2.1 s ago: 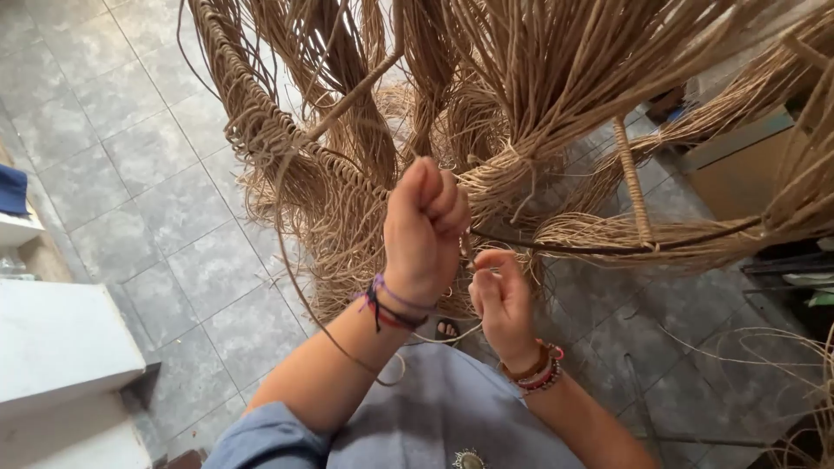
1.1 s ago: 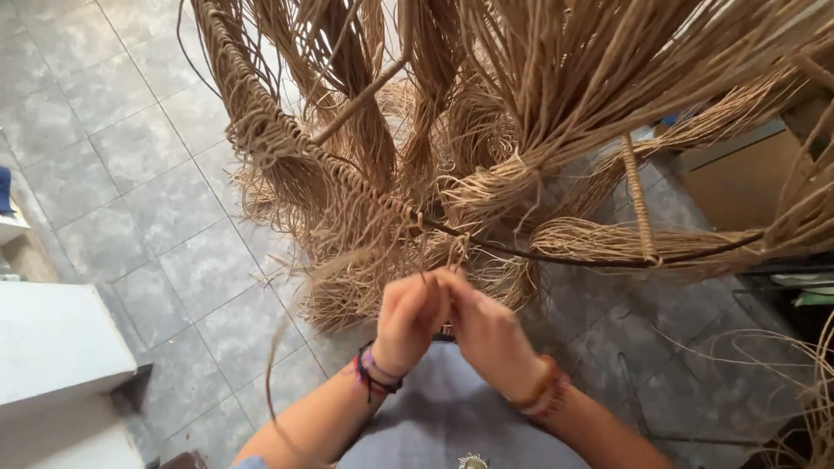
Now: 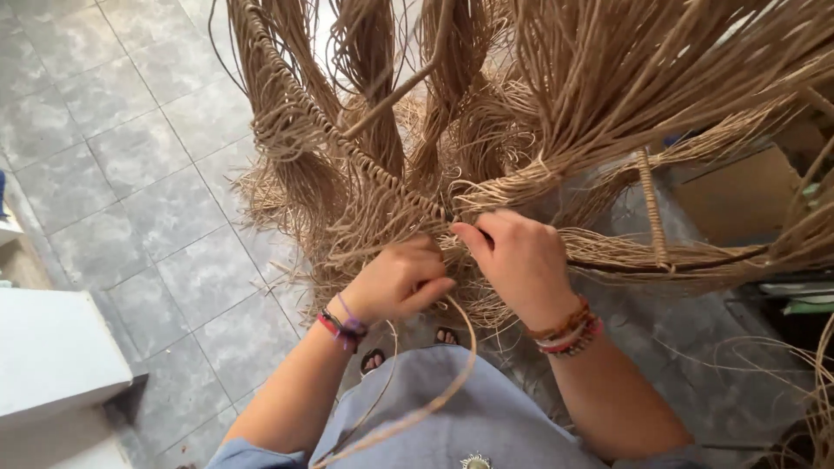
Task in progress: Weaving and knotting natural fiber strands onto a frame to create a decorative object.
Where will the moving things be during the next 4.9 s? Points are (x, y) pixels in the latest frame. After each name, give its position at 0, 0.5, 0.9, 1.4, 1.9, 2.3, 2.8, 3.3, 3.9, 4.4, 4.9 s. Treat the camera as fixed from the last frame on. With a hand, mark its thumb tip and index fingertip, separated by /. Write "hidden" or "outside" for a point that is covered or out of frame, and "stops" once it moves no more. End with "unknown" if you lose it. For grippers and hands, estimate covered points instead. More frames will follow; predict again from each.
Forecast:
tan fiber strand: (437, 284) (402, 282) (425, 311) hidden hidden hidden hidden hidden hidden hidden hidden
left hand: (454, 282)/(425, 294) (424, 288)/(428, 274) (424, 330)/(445, 290) outside outside outside outside outside outside outside outside
right hand: (454, 229)/(485, 246) (433, 210)/(464, 236) (461, 304)/(467, 259) outside outside outside outside outside outside outside outside

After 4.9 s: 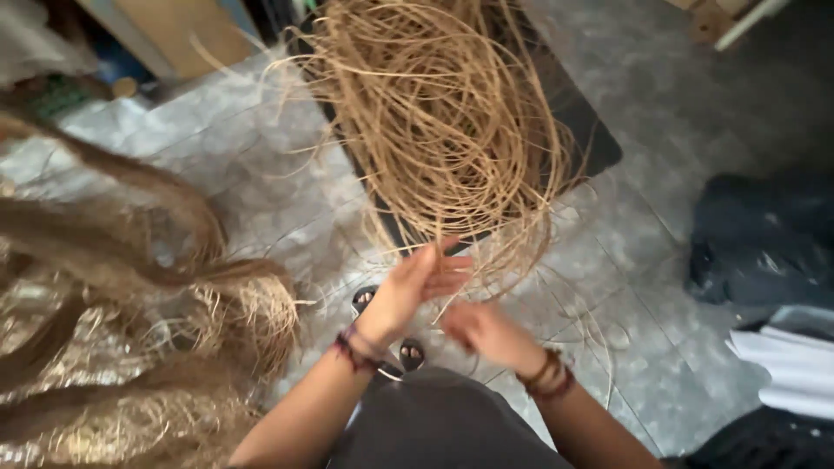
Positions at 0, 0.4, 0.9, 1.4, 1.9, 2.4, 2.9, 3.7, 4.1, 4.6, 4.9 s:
tan fiber strand: (443, 300) (421, 325) (386, 373) (356, 440) outside outside outside outside outside outside outside
left hand: (439, 250)/(459, 253) (407, 323)/(417, 307) (382, 339)/(394, 325) (319, 438)/(331, 413) outside outside outside outside outside outside outside
right hand: (450, 318)/(448, 325) (440, 301)/(428, 331) (392, 346)/(383, 369) (364, 375)/(366, 393) outside outside outside outside outside outside outside

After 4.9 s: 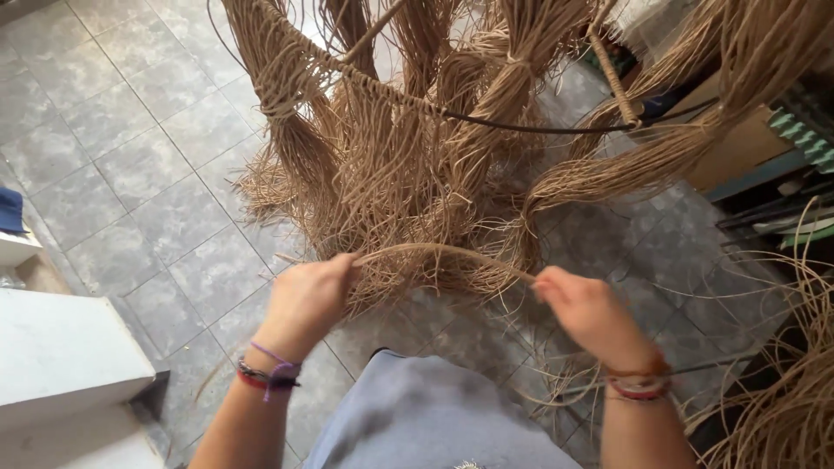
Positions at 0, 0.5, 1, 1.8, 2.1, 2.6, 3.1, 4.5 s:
tan fiber strand: (424, 248) (428, 274) (471, 244) (497, 210) (479, 195) (497, 151) (522, 153) (513, 163)
left hand: (369, 281)/(361, 262) (386, 300)/(385, 273) (433, 259)/(431, 246) (480, 217)/(475, 224) (484, 206)/(481, 184) (494, 159)/(483, 150) (534, 170)/(530, 168) (491, 136)/(499, 129)
right hand: (535, 286)/(535, 298) (507, 281)/(512, 294) (539, 247)/(540, 257) (527, 208)/(530, 215) (536, 148)/(524, 140) (517, 147)/(515, 120) (524, 204)/(526, 194) (516, 186)/(509, 199)

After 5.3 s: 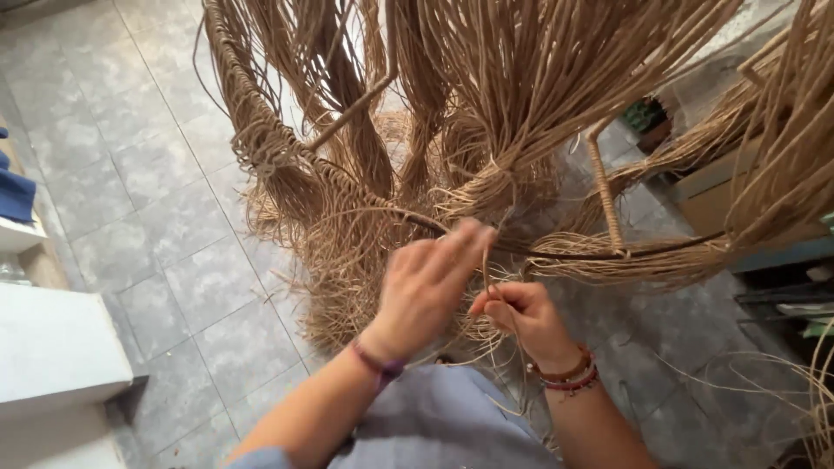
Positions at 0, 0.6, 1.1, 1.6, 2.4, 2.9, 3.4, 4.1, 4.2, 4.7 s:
tan fiber strand: (486, 276) (484, 282) (457, 278) (463, 273) (455, 263) (418, 259) (402, 282) (317, 284) (300, 301) (356, 356)
left hand: (408, 242)/(432, 223) (430, 257)/(446, 241) (345, 265)/(355, 241) (449, 277)/(471, 286) (368, 145)/(389, 196) (371, 241)/(386, 294) (409, 290)/(405, 324) (338, 260)/(370, 255) (335, 270)/(374, 256) (384, 309)/(425, 284)
right hand: (482, 300)/(474, 309) (481, 307)/(470, 312) (484, 307)/(471, 311) (475, 287)/(468, 275) (472, 292)/(454, 286) (461, 278)/(462, 269) (452, 244)/(456, 237) (376, 196)/(387, 205) (379, 199)/(389, 203) (462, 339)/(479, 298)

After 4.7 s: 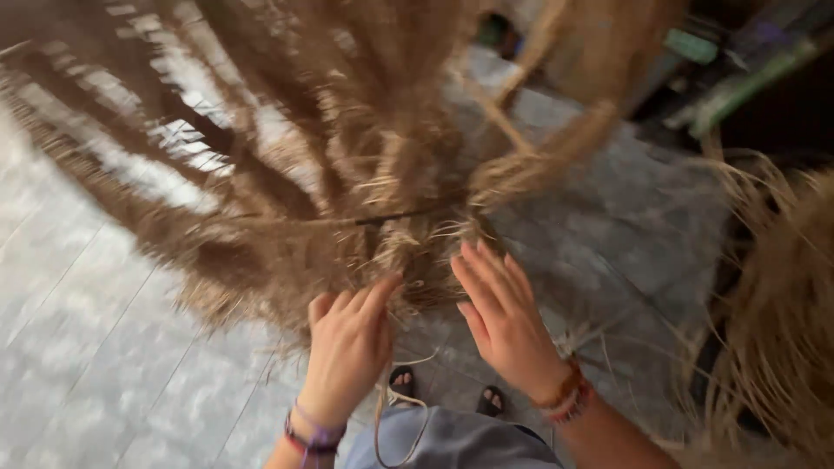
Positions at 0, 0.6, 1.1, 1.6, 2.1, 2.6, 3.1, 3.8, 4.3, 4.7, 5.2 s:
tan fiber strand: hidden hidden hidden hidden outside outside outside outside outside (813, 446) (717, 432)
left hand: (383, 324)/(404, 282) (801, 463)/(798, 460) outside outside outside/(833, 320) outside outside outside outside (811, 448)/(782, 466) (737, 395)/(744, 398)
right hand: (461, 306)/(454, 265) outside/(819, 444) outside outside outside outside outside outside outside outside/(828, 418) (703, 442)/(685, 451)

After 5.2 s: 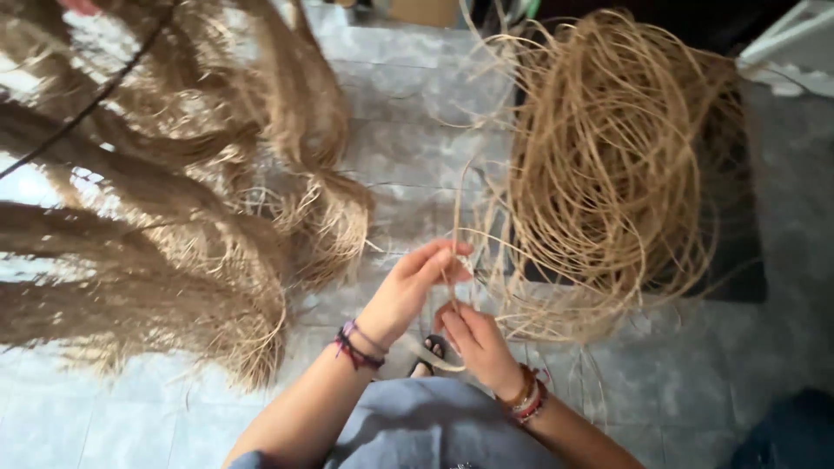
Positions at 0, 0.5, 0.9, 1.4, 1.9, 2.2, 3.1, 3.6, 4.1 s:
tan fiber strand: (451, 293) (358, 293) (317, 275) (369, 280) (327, 280) (280, 290) (230, 323) (212, 307) (175, 324)
left hand: (442, 253)/(461, 252) (344, 321)/(357, 291) (305, 287)/(305, 287) (355, 309)/(358, 292) (304, 275)/(314, 254) (169, 265)/(215, 260) (172, 301)/(214, 304) (158, 342)/(176, 332) (141, 363)/(155, 344)
right hand: (451, 306)/(442, 320) (373, 278)/(345, 295) (320, 290)/(318, 307) (381, 265)/(358, 261) (347, 282)/(339, 298) (336, 297)/(337, 314) (267, 312)/(271, 322) (257, 288)/(256, 295) (204, 309)/(213, 313)

